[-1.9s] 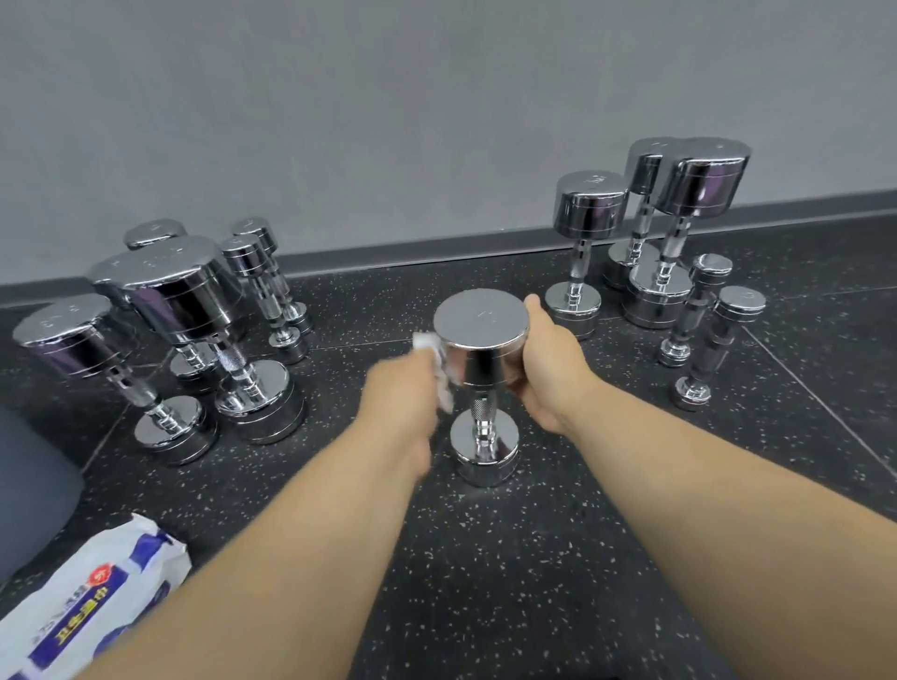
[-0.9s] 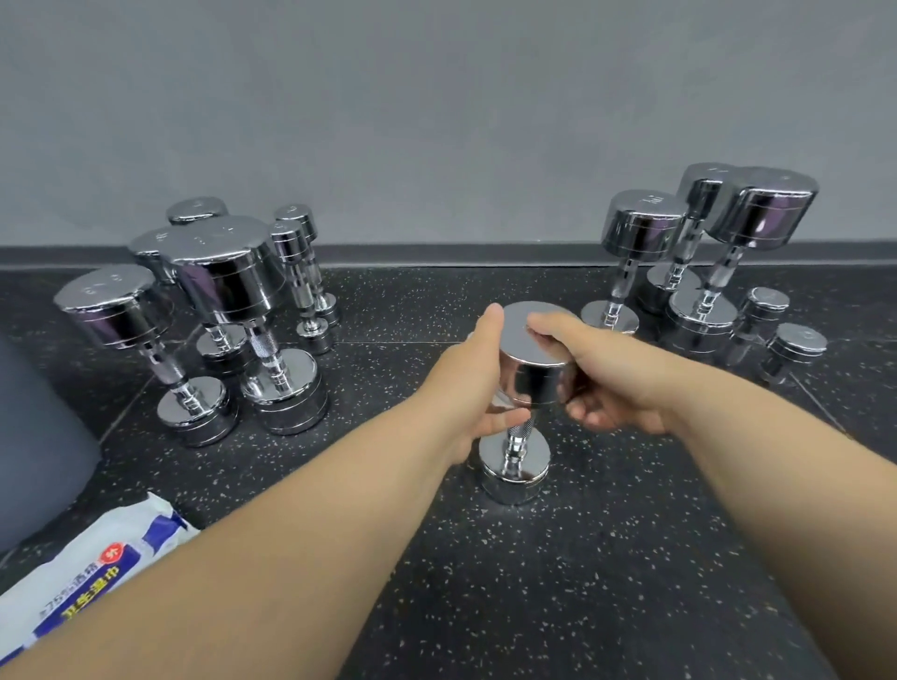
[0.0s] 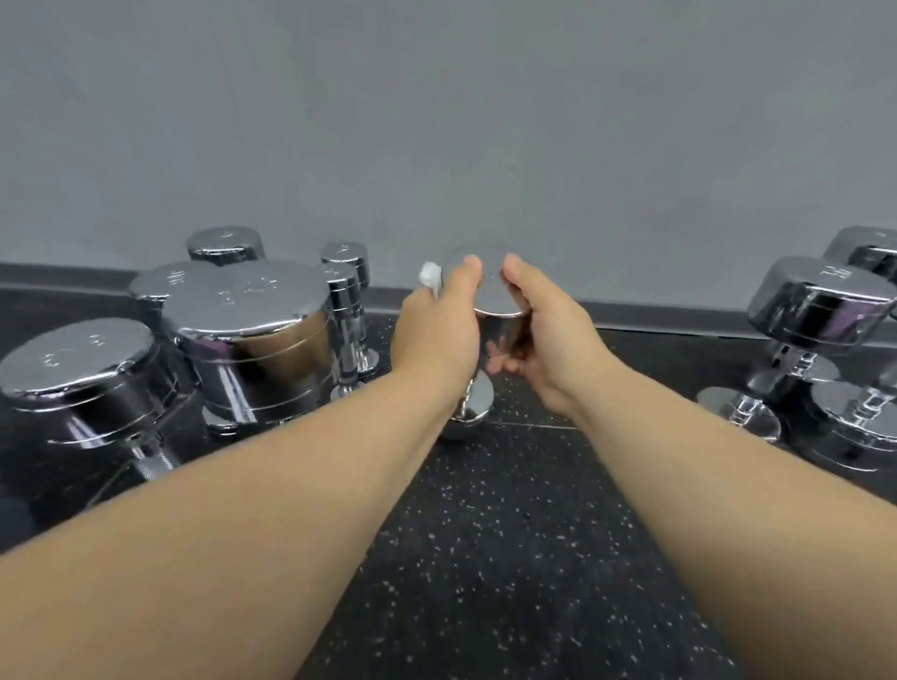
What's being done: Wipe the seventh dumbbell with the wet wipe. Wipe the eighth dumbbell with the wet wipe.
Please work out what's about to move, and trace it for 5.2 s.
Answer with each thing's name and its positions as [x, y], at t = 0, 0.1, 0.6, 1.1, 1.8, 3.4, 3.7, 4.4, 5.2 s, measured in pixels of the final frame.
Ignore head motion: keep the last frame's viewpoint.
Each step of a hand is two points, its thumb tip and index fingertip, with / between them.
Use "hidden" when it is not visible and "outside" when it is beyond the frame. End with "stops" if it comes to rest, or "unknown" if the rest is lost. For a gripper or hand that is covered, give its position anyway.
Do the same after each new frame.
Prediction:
chrome dumbbell: [481, 348] [457, 309] [436, 301] [463, 297] [400, 348] stops
chrome 7 kg dumbbell: [779, 359] [779, 359] [779, 359] [779, 359] [776, 366] [578, 475] [529, 540] outside outside
white wet wipe: [430, 278] [409, 250] [370, 269] [402, 226] [780, 255] [505, 446] [460, 496] outside hidden
left hand: [485, 254]/[483, 302] [447, 233]/[451, 271] [393, 238]/[418, 268] [425, 218]/[416, 242] [796, 263]/[799, 293] [528, 497]/[544, 492] [485, 558]/[525, 515] outside unknown
right hand: [498, 262]/[480, 290] [467, 249]/[452, 270] [444, 259]/[450, 238] [517, 279]/[506, 273] [836, 265]/[854, 253] [625, 425]/[603, 433] [624, 504]/[595, 503] outside unknown

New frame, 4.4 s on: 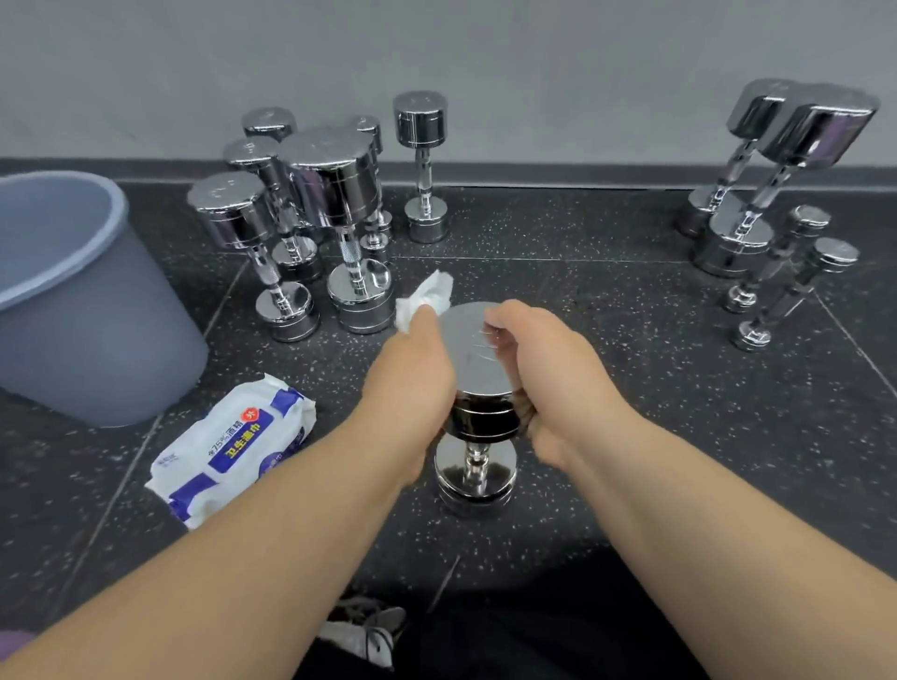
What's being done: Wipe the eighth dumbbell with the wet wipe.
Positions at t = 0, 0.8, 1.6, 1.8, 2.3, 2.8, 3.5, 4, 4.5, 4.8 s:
white wet wipe: [425, 299] [448, 345] [456, 343] [404, 371] [492, 356] [553, 352] [557, 372] [519, 343] [484, 317] [479, 304]
left hand: [418, 305]/[450, 336] [511, 471]/[507, 346] [492, 473]/[483, 364] [481, 447]/[497, 383] [506, 474]/[481, 338] [503, 475]/[473, 345] [512, 473]/[472, 341] [529, 474]/[483, 334] [517, 479]/[473, 287] [512, 472]/[475, 357]
right hand: [486, 325]/[483, 328] [422, 358]/[417, 294] [481, 368]/[444, 319] [433, 415]/[400, 366] [509, 403]/[484, 335] [557, 383]/[540, 315] [534, 385]/[508, 352] [560, 288]/[498, 344] [497, 214]/[466, 311] [498, 370]/[488, 398]

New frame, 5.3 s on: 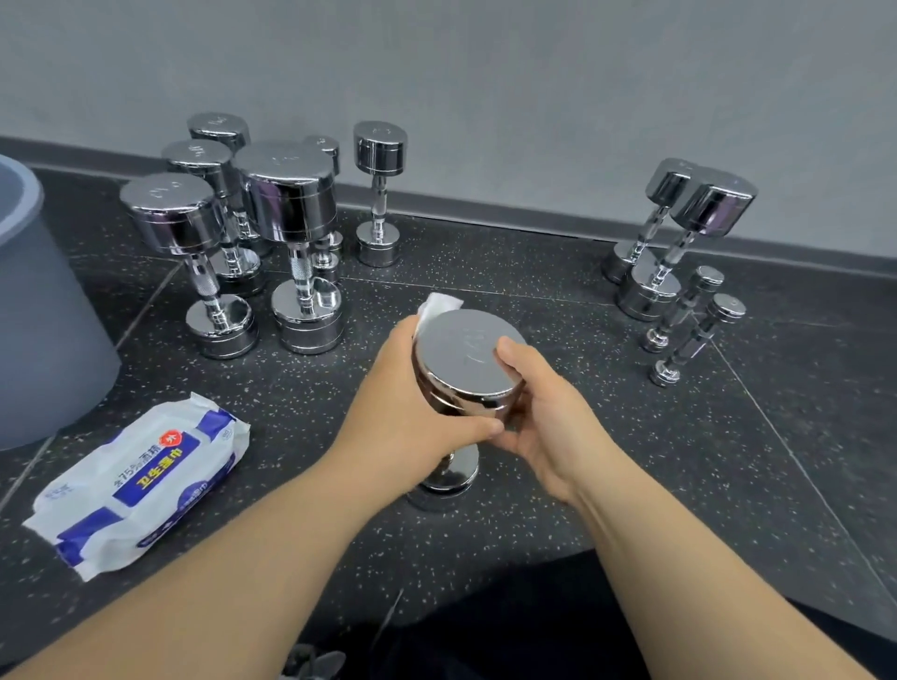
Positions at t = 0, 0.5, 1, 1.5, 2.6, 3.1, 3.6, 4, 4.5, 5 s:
chrome 7 kg dumbbell: [457, 409] [456, 420] [453, 418] [453, 417] [458, 426] [464, 444] [459, 431] stops
white wet wipe: [437, 308] [408, 347] [424, 326] [435, 309] [433, 419] [491, 396] [518, 367] [430, 354] [491, 423] [503, 426]
left hand: [501, 426]/[458, 321] [402, 343]/[426, 316] [442, 348]/[461, 368] [447, 330]/[461, 327] [445, 421]/[439, 410] [428, 431]/[430, 397] [426, 423]/[421, 367] [390, 426]/[418, 381] [386, 429]/[414, 384] [395, 416]/[421, 384]
right hand: [495, 346]/[468, 358] [492, 338]/[471, 350] [499, 335]/[472, 354] [513, 326]/[471, 356] [533, 324]/[475, 361] [493, 431]/[513, 411] [536, 368]/[513, 342] [447, 358]/[417, 353] [484, 418]/[465, 417] [491, 434]/[481, 405]

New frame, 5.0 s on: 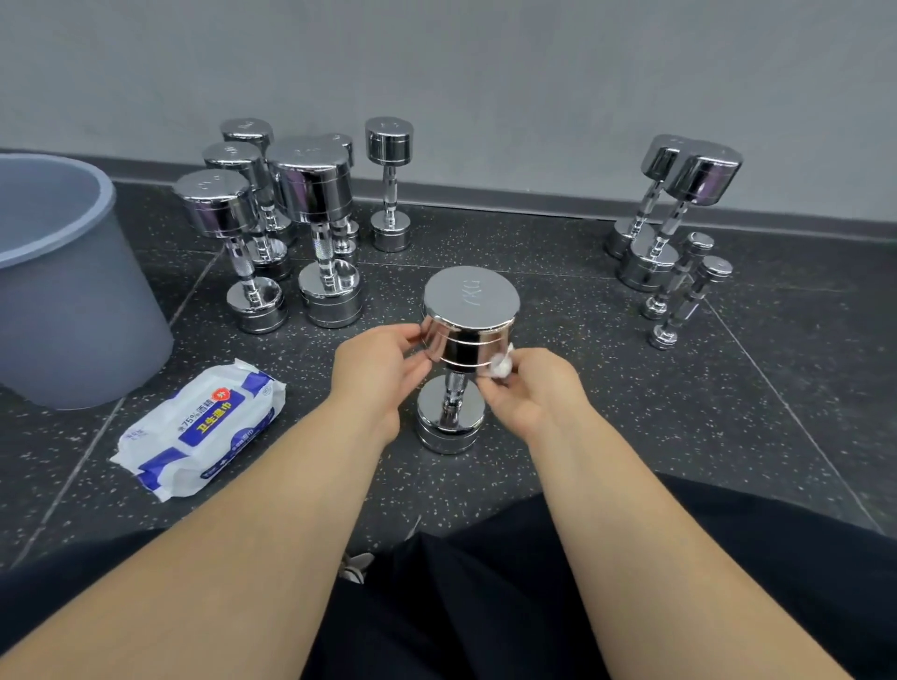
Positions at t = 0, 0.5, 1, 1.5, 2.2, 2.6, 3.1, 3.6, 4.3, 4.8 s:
chrome 7 kg dumbbell: [460, 365] [462, 363] [460, 359] [461, 358] [460, 360] [461, 361] [462, 360] [465, 366] [459, 361] [463, 302]
white wet wipe: [500, 365] [440, 374] [458, 313] [475, 257] [501, 317] [515, 352] [504, 367] [498, 373] hidden hidden
left hand: [407, 355]/[428, 328] [427, 383]/[443, 364] [425, 323]/[436, 316] [442, 278]/[455, 262] [432, 267]/[459, 290] [428, 267]/[450, 286] [424, 267]/[448, 292] [443, 358]/[459, 361] [427, 273]/[454, 298] [453, 236]/[466, 251]
right hand: [490, 371]/[481, 348] [460, 390]/[450, 363] [508, 336]/[498, 326] [478, 271]/[465, 276] [491, 312]/[484, 303] [502, 365]/[493, 340] [499, 387]/[494, 365] [495, 391]/[490, 374] [475, 287]/[470, 302] [483, 227]/[470, 253]

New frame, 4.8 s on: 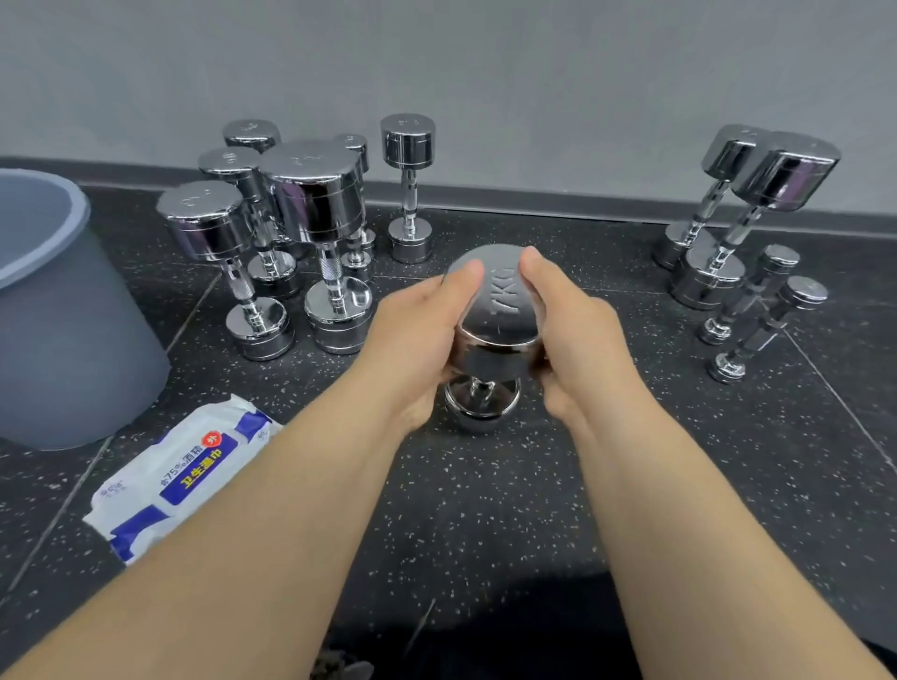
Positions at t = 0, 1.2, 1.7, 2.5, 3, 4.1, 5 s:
chrome 7 kg dumbbell: [491, 351] [506, 335] [582, 346] [611, 392] [605, 388] [616, 387] [597, 342]
white wet wipe: hidden hidden hidden [625, 391] hidden [633, 401] [608, 354]
left hand: [478, 270]/[495, 287] [513, 352]/[503, 364] [584, 356]/[566, 347] [624, 399]/[611, 391] [569, 389]/[615, 360] [631, 412]/[618, 410] [619, 368]/[619, 343]
right hand: [517, 257]/[499, 287] [473, 278]/[498, 226] [627, 299]/[651, 259] [686, 375]/[689, 347] [690, 361]/[668, 368] [683, 357]/[676, 373] [670, 321]/[659, 322]

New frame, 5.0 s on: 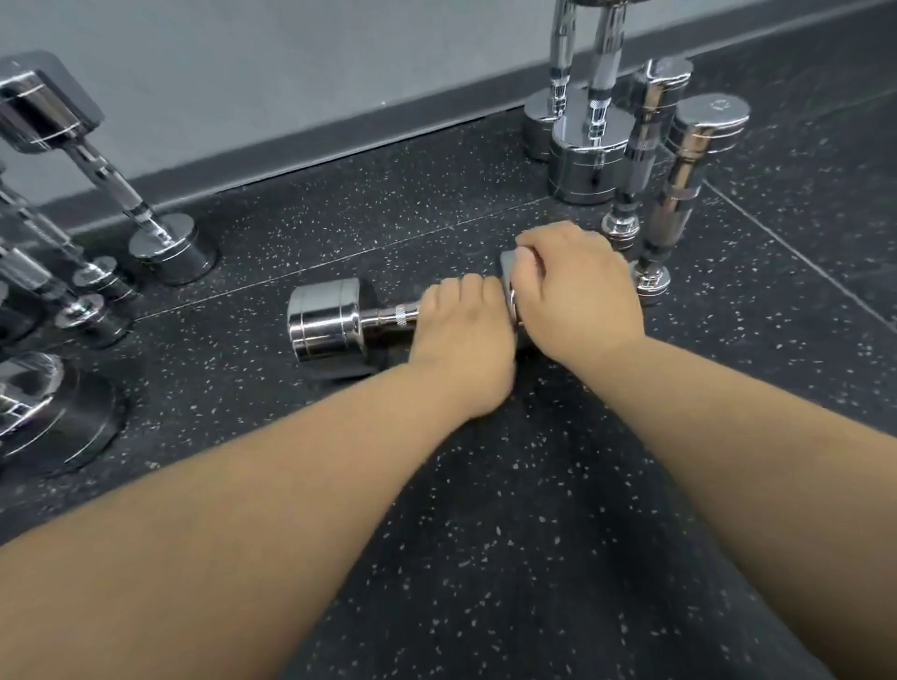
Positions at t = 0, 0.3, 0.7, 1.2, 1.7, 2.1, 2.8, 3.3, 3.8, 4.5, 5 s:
chrome 7 kg dumbbell: [437, 314] [443, 300] [440, 294] [439, 320] [435, 309] [438, 308] [431, 300] [328, 294] outside [13, 627] outside
white wet wipe: [456, 328] [441, 308] [423, 308] [406, 326] [279, 334] [285, 328] [308, 288] [207, 247] outside outside outside
left hand: [485, 339]/[477, 300] [424, 300]/[420, 301] [376, 301]/[397, 296] [353, 345]/[399, 304] [288, 342]/[327, 339] [308, 350]/[318, 324] [334, 281]/[372, 256] [252, 281]/[242, 266] outside outside outside
right hand: [523, 246]/[518, 250] [523, 220]/[526, 250] [528, 218]/[527, 256] [524, 264]/[526, 250] [404, 337]/[419, 271] [265, 335]/[359, 296] [297, 227]/[369, 257] [271, 158]/[273, 280] outside [15, 368]/outside [15, 371]/outside

